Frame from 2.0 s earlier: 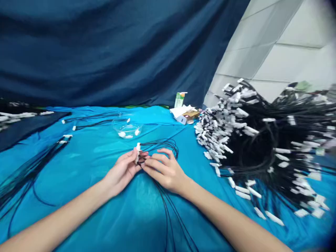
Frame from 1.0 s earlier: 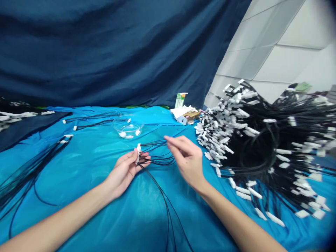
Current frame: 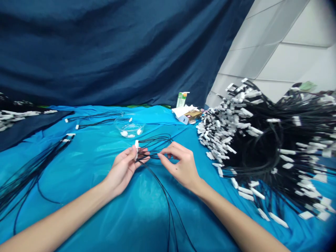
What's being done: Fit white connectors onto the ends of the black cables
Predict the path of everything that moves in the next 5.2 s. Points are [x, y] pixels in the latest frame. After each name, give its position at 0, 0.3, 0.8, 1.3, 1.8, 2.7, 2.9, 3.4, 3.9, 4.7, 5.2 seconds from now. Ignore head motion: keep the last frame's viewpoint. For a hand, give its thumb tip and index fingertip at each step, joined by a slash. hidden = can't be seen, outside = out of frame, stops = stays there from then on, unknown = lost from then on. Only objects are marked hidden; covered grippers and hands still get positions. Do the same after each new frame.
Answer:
black cable bundle with white connectors: [151, 149] [151, 149] [155, 151] [158, 152] [158, 153] [151, 147] [151, 147] [150, 148] [152, 149] stops
left hand: [137, 148]/[142, 150] [137, 148]/[142, 150] [145, 154]/[148, 155] [148, 157]/[151, 158] [149, 158]/[150, 159] [136, 147]/[141, 148] [138, 148]/[142, 149] [136, 149]/[141, 149] [140, 151]/[145, 152] stops
right hand: [162, 155]/[161, 157] [161, 155]/[160, 157] [154, 163]/[150, 160] [154, 164]/[151, 165] [154, 164]/[150, 166] [154, 170]/[153, 168] [156, 166]/[155, 166] [154, 167]/[148, 163] [151, 168]/[147, 165] [161, 156]/[158, 155] [156, 159]/[156, 163]

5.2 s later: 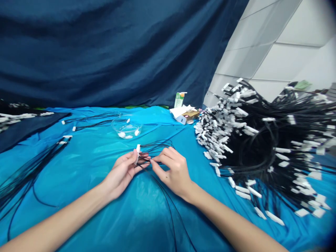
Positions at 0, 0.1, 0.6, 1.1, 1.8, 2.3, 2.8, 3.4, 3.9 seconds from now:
left hand: [139, 153]/[144, 155] [140, 154]/[144, 155] [140, 153]/[145, 155] [142, 154]/[145, 156] [146, 159]/[147, 160] [145, 160]/[145, 160] [144, 159]/[144, 161] [146, 161]/[145, 162] [146, 160]/[147, 160]

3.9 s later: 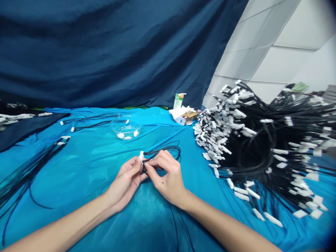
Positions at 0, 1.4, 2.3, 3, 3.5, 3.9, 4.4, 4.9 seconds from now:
left hand: [145, 161]/[146, 161] [133, 150]/[139, 151] [134, 151]/[140, 153] [136, 153]/[142, 154] [136, 153]/[142, 155] [134, 153]/[141, 153] [136, 154]/[140, 153] [137, 153]/[141, 155]
right hand: [150, 165]/[148, 170] [158, 159]/[158, 160] [149, 171]/[143, 165] [172, 143]/[163, 144] [155, 162]/[151, 160] [156, 161]/[154, 162] [156, 159]/[154, 162] [154, 159]/[153, 163]

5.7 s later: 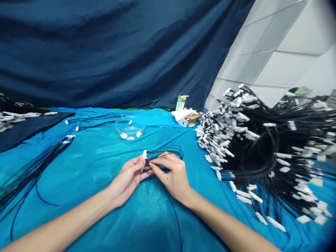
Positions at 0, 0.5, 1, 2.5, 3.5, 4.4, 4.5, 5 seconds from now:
right hand: [153, 165]/[149, 164] [152, 165]/[150, 166] [152, 167]/[149, 167] [151, 170]/[149, 171] stops

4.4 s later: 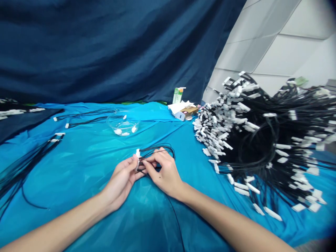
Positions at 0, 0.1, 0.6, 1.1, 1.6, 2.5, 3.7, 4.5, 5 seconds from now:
left hand: [142, 160]/[145, 160] [142, 159]/[144, 160] [143, 160]/[146, 160] [142, 159]/[145, 160] [134, 151]/[140, 152] [134, 150]/[140, 152] [141, 155]/[144, 157] stops
right hand: [146, 163]/[147, 167] [146, 162]/[147, 167] [145, 162]/[146, 166] [145, 163]/[145, 167] [153, 162]/[145, 154] [170, 141]/[166, 129] [151, 157]/[148, 161] stops

